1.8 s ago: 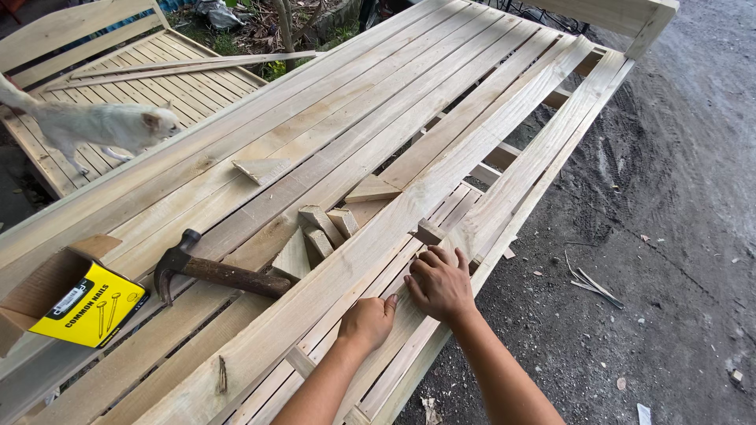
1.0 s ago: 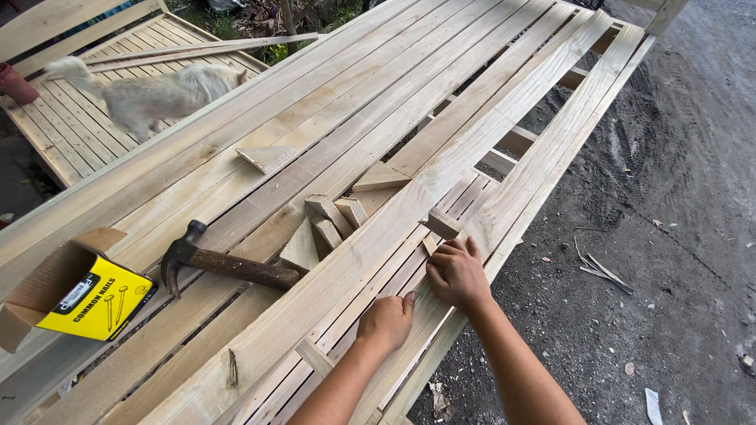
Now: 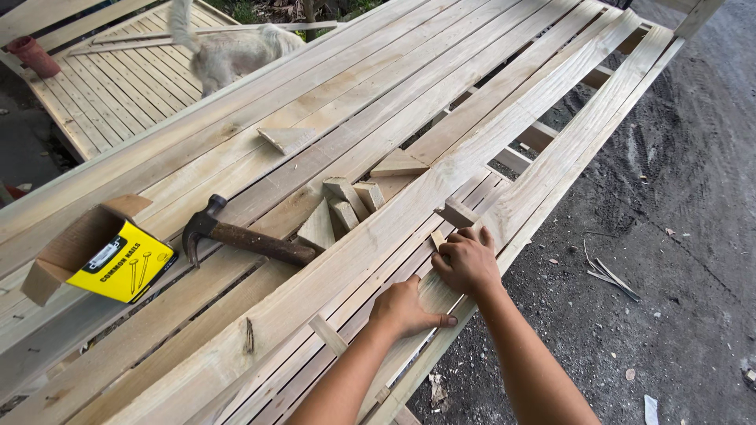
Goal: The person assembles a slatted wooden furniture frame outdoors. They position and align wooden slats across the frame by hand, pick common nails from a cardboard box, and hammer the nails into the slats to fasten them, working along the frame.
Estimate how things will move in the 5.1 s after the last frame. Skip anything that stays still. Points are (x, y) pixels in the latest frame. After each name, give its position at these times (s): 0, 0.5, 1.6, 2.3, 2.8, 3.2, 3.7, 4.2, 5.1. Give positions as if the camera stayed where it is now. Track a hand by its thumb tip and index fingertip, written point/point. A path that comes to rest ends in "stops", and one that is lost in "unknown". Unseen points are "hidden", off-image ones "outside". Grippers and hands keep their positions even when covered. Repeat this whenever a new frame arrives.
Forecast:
long wooden slat with greenish grain: (499, 218) (501, 224) outside (470, 262) (477, 257) (476, 266) (479, 257) (478, 252) (356, 400)
long wooden slat with dark split knot: (402, 218) (402, 218) (402, 218) (402, 218) (402, 218) (402, 218) (402, 218) (402, 218) (406, 247)
left hand: (452, 326)/(412, 289) (415, 349)/(373, 310) outside outside (400, 347)/(375, 316) (388, 352)/(371, 322) (351, 367)/(340, 393) (355, 370)/(346, 396) (267, 424)/(228, 381)
right hand: (434, 256)/(441, 257) (440, 245)/(446, 236) outside (335, 345)/(341, 339) (391, 306)/(402, 310) (399, 302)/(405, 300) (392, 304)/(405, 310) (391, 303)/(410, 318) (360, 327)/(326, 273)

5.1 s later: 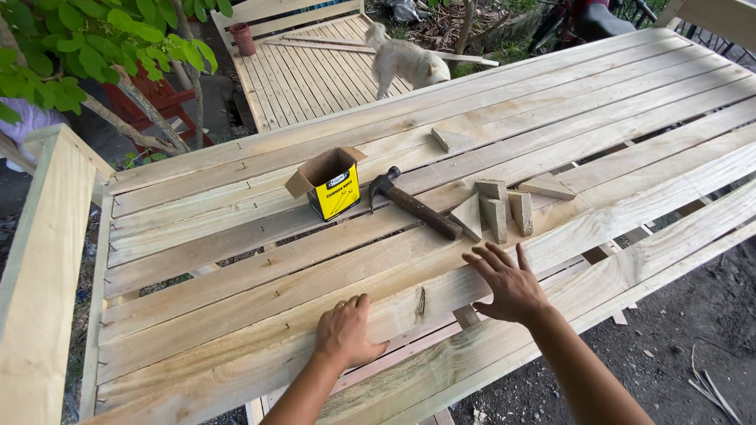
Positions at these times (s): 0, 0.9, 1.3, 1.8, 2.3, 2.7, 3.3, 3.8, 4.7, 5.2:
long wooden slat with dark split knot: (537, 254) (520, 280) (503, 287) (506, 285) (529, 278) (548, 267) stops
left hand: (385, 347)/(364, 304) (387, 327)/(371, 324) (378, 336)/(365, 331) (390, 324)/(383, 325) (358, 332)/(342, 305) (333, 313)/(341, 275) (370, 297)/(352, 262) (370, 284)/(339, 254) (366, 292)/(350, 254) (368, 290)/(349, 253)
right hand: (475, 305)/(463, 251) (467, 280)/(461, 270) (440, 294)/(447, 290) (436, 291)/(439, 288) (428, 316)/(422, 296) (436, 318)/(435, 294) (439, 320)/(439, 297) (446, 296)/(451, 272) (422, 269)/(433, 247) (485, 218)/(529, 182)

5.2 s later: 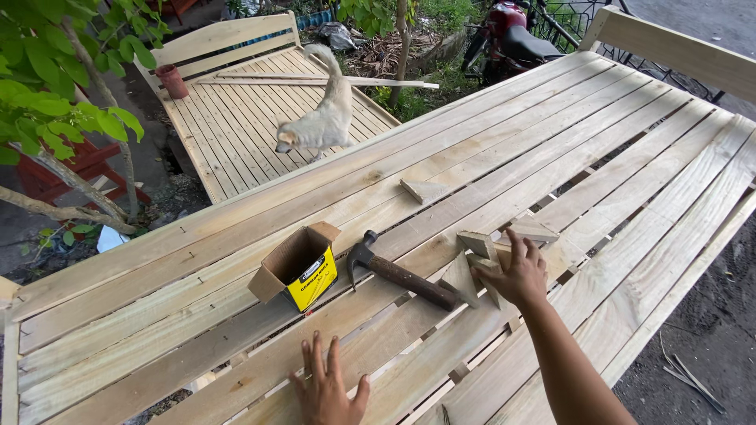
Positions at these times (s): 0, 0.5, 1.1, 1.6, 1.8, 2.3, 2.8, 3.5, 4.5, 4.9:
bunch of triangular wooden blocks: (482, 262) (475, 261) (463, 267) (406, 325) (456, 335) outside outside hidden hidden hidden
left hand: (361, 377)/(332, 335) (478, 297)/(446, 251) (425, 269)/(410, 254) (399, 326)/(382, 289) (460, 343)/(435, 295) (618, 411)/(610, 382) outside outside (411, 277)/(406, 252) (432, 234)/(425, 205)
right hand: (473, 271)/(510, 227) (471, 271)/(489, 247) (466, 260)/(475, 252) (435, 314)/(415, 308) (459, 380)/(464, 322) outside outside outside (437, 245)/(445, 222) (490, 239)/(515, 213)

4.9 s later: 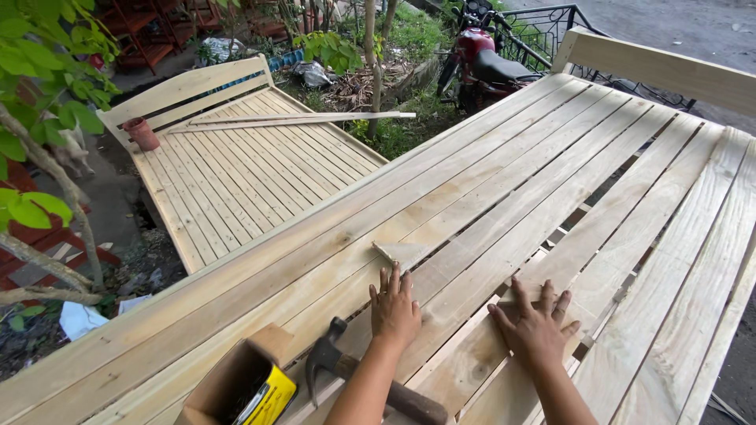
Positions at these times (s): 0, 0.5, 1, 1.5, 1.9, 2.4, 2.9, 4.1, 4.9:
claw hammer with wooden handle: (366, 378) (366, 378) (366, 378) (366, 378) (366, 378) (366, 378) (366, 378) (366, 378) (344, 335)
triangular wooden block: (399, 254) (415, 274) (546, 415) outside outside outside hidden hidden hidden
triangular wooden block: (528, 307) (508, 302) (616, 418) outside outside outside outside hidden hidden
left hand: (416, 302)/(404, 267) (424, 275)/(408, 276) (519, 388)/(539, 390) outside outside outside outside outside (281, 391)/(241, 376)
right hand: (484, 302)/(509, 269) (477, 312)/(518, 280) (585, 407)/(620, 390) outside outside outside outside (484, 407)/(490, 386) (354, 363)/(373, 346)

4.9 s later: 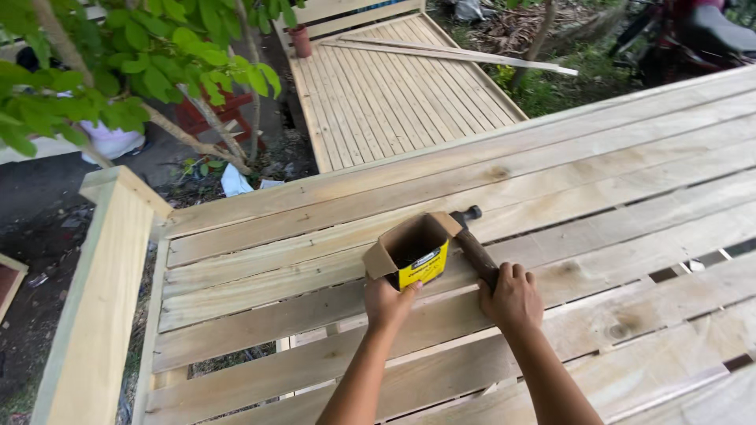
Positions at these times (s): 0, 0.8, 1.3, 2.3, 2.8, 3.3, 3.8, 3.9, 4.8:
claw hammer with wooden handle: (477, 256) (416, 223) (421, 225) stops
yellow cardboard box of nails: (413, 253) (275, 239) (252, 258) stops
long pinkish wooden slat with round knot: (620, 327) (620, 327) (620, 327) (622, 325) (662, 347) (729, 393) outside outside outside
left hand: (421, 276)/(394, 253) (299, 246)/(264, 244) (283, 272)/(221, 262) (424, 363)/(418, 346) (430, 361)/(411, 374) (446, 397)/(419, 417) outside outside outside
right hand: (480, 282)/(501, 274) (426, 245)/(438, 224) (430, 270)/(440, 235) (466, 329)/(479, 333) (481, 327)/(499, 350) (503, 358)/(524, 386) (513, 413)/outside (517, 418)/outside outside

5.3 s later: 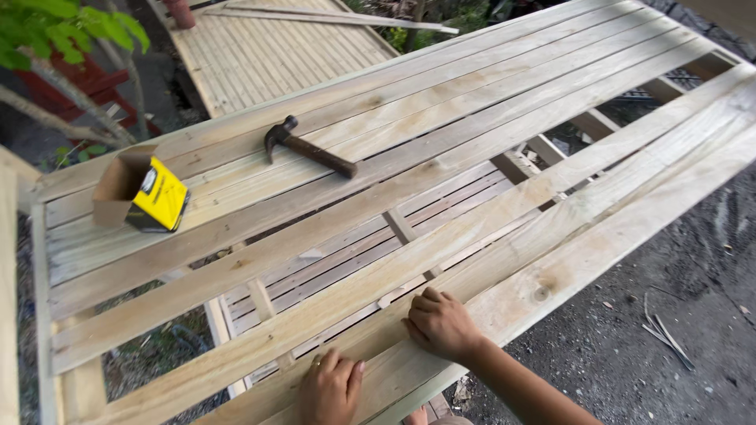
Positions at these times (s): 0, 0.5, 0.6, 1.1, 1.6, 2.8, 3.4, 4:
long wooden slat with dark split knot: (532, 240) (532, 240) (532, 240) (532, 240) (532, 240) (532, 240) (471, 236) (399, 269)
long yellowish wooden slat: (478, 224) (468, 228) (471, 228) (472, 205) (459, 210) (435, 203) stops
left hand: (362, 363)/(351, 368) (338, 330)/(308, 289) (342, 333)/(311, 294) (324, 305)/(293, 271) (306, 310)/(271, 277) (339, 317)/(328, 306) (330, 283)/(316, 304) (345, 268)/(339, 291)
right hand: (407, 323)/(417, 323) (396, 297)/(383, 248) (398, 297)/(385, 249) (376, 276)/(367, 241) (361, 279)/(351, 246) (382, 288)/(398, 287) (368, 254)/(388, 267) (370, 252)/(379, 244)

